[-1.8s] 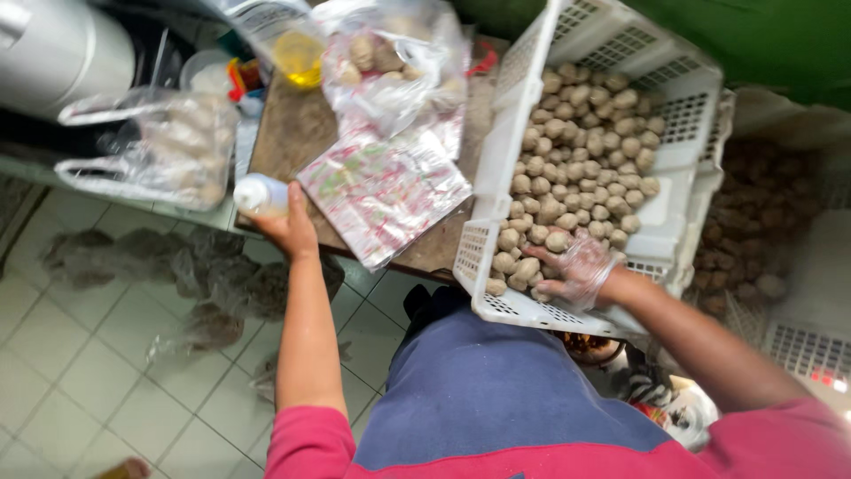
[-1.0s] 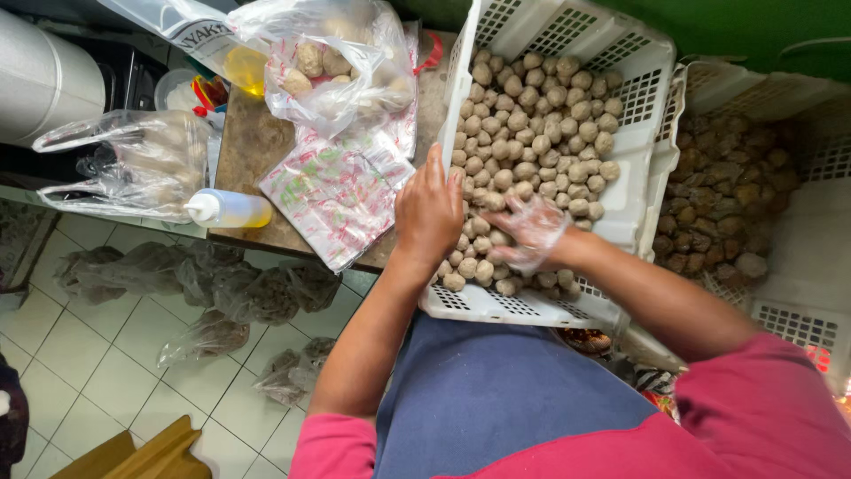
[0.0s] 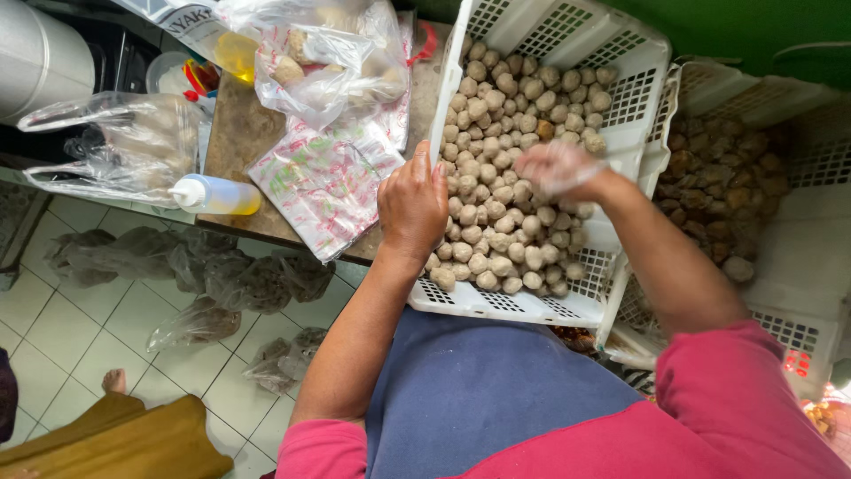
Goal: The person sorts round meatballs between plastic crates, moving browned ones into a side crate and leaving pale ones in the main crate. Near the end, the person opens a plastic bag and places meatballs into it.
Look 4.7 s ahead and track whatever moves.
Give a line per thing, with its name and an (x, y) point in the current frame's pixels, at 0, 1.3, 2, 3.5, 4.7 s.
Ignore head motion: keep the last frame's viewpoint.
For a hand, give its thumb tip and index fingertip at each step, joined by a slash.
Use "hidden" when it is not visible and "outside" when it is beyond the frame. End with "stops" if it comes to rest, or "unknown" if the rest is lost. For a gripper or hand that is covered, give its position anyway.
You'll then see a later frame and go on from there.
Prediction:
browned meatball: (545, 129) (666, 135) hidden hidden hidden
right hand: (524, 173)/(513, 172) (634, 144)/(647, 125) (478, 227)/(464, 184) (467, 186)/(499, 168) (450, 269)/(413, 265)

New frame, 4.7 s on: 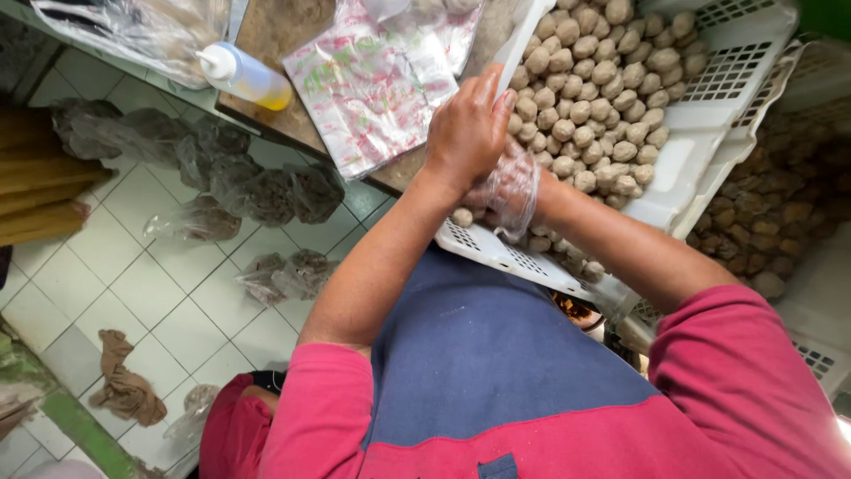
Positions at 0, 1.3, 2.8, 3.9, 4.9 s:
white crate of pale meatballs: (605, 126) (595, 136) stops
pale meatball: hidden hidden (719, 334) hidden (675, 260)
left hand: (509, 95)/(498, 64) (505, 95)/(498, 77) (408, 123)/(402, 115) (423, 145)/(420, 128) (401, 139)/(401, 135)
right hand: (481, 217)/(444, 203) (517, 246)/(518, 210) (593, 235)/(603, 230) (650, 300)/(649, 274) (667, 265)/(650, 245)

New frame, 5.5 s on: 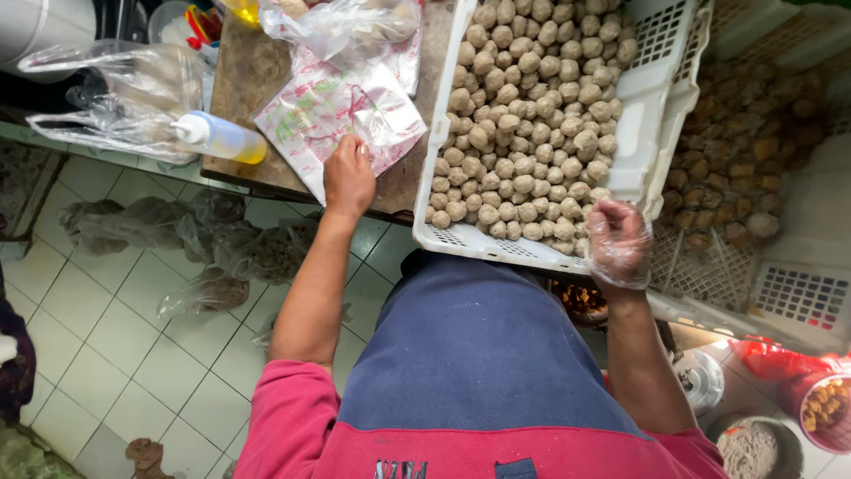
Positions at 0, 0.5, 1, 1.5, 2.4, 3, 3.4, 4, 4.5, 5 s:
clear plastic bag with red print: (343, 126) (368, 146) (382, 219) (455, 318) (462, 276) (682, 205) (677, 230) (675, 229) (666, 211) (604, 233)
clear plastic bag with red print: hidden hidden hidden hidden hidden (374, 249) (385, 193) (364, 150) (352, 129) (354, 144)
left hand: (363, 142)/(360, 138) (386, 194)/(385, 202) (451, 280)/(452, 259) (374, 266)/(357, 245) (331, 293)/(331, 286) (383, 252)/(372, 217) (370, 158)/(357, 119) (381, 162)/(357, 137) (371, 111)/(321, 86) (402, 183)/(359, 155)
right hand: (591, 215)/(598, 205) (560, 230)/(565, 217) (482, 285)/(476, 258) (557, 317)/(561, 282) (618, 242)/(614, 237) (822, 283)/(795, 280) (832, 279)/(805, 259) (826, 241)/(815, 223) (824, 216)/(816, 207) (695, 242)/(706, 235)

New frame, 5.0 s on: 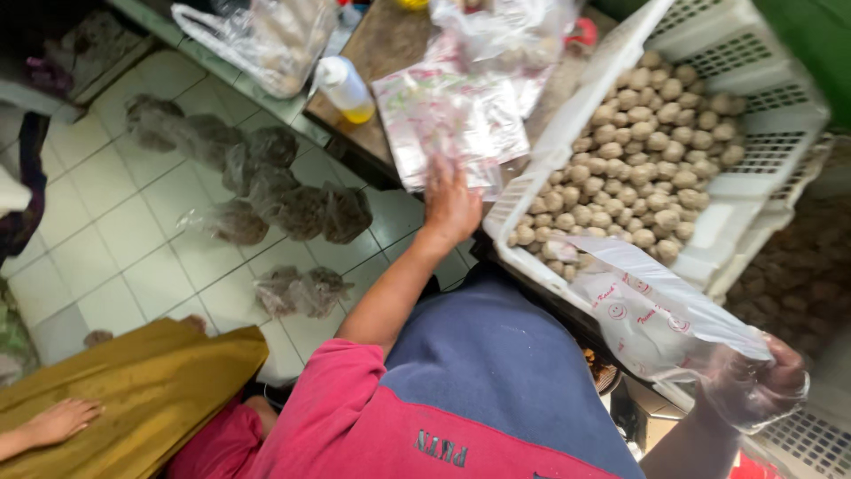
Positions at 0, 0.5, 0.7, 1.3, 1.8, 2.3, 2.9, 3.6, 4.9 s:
clear plastic bag with red print: (658, 309) (557, 326) (515, 312) (494, 311) (507, 306) (374, 254) (415, 228) (458, 209) (513, 185)
left hand: (484, 191)/(457, 151) (480, 281)/(491, 265) (339, 212)/(394, 209) (369, 318)/(430, 301) (410, 301)/(438, 289) (339, 277)/(352, 275) (432, 225)/(445, 221) (522, 191)/(508, 198) (389, 180)/(366, 191)
right hand: (749, 349)/(758, 347) (619, 338)/(646, 323) (697, 320)/(685, 325) (632, 307)/(618, 304) (636, 318)/(619, 317) (450, 283)/(486, 263) (455, 243)/(466, 221) (525, 205)/(524, 186) (667, 145)/(654, 140)

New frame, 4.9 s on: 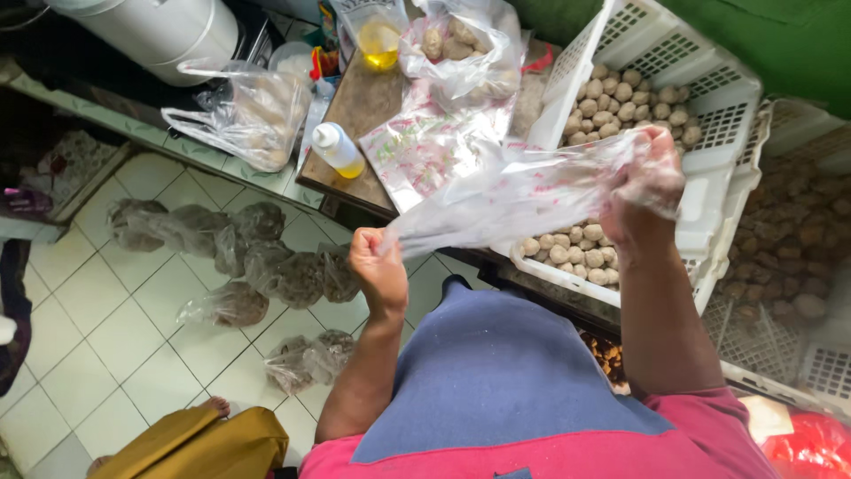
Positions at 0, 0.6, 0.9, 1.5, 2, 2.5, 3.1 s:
clear plastic bag with red print: (519, 197) (672, 268) (633, 250) (597, 236) (601, 214) (598, 229) (624, 218)
left hand: (403, 218)/(384, 233) (600, 233)/(646, 208) (590, 199)/(601, 181) (556, 200)/(558, 198) (562, 205)/(553, 201) (592, 215)/(612, 164) (570, 210)/(611, 161)
right hand: (643, 134)/(631, 132) (772, 223)/(790, 232) (666, 219)/(701, 195) (634, 215)/(628, 192) (586, 251)/(582, 216) (598, 278)/(586, 240) (646, 201)/(645, 188)

